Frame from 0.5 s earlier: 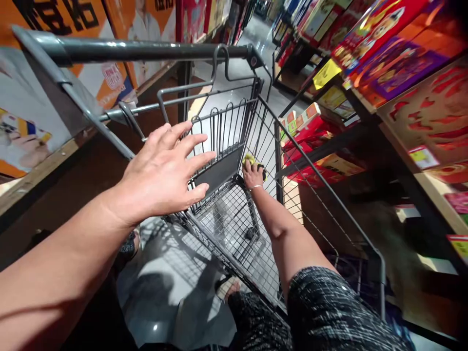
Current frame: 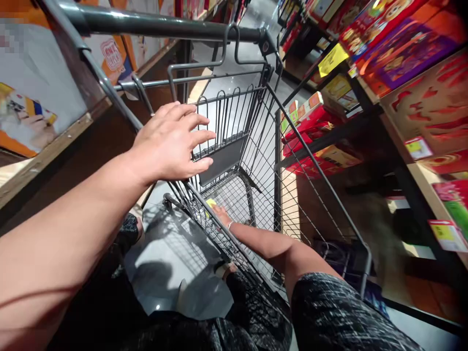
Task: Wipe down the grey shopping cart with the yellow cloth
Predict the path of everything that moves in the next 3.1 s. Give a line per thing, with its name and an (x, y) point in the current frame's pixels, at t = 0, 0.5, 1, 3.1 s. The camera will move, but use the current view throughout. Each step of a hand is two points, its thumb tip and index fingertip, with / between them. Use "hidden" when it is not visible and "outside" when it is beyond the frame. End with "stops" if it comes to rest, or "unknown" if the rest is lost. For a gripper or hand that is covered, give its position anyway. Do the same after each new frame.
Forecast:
yellow cloth: (227, 170) (193, 197) (206, 199) (230, 217)
left hand: (211, 161)/(217, 142) (210, 124)/(210, 111) (200, 116)/(207, 111) (219, 184)/(231, 176)

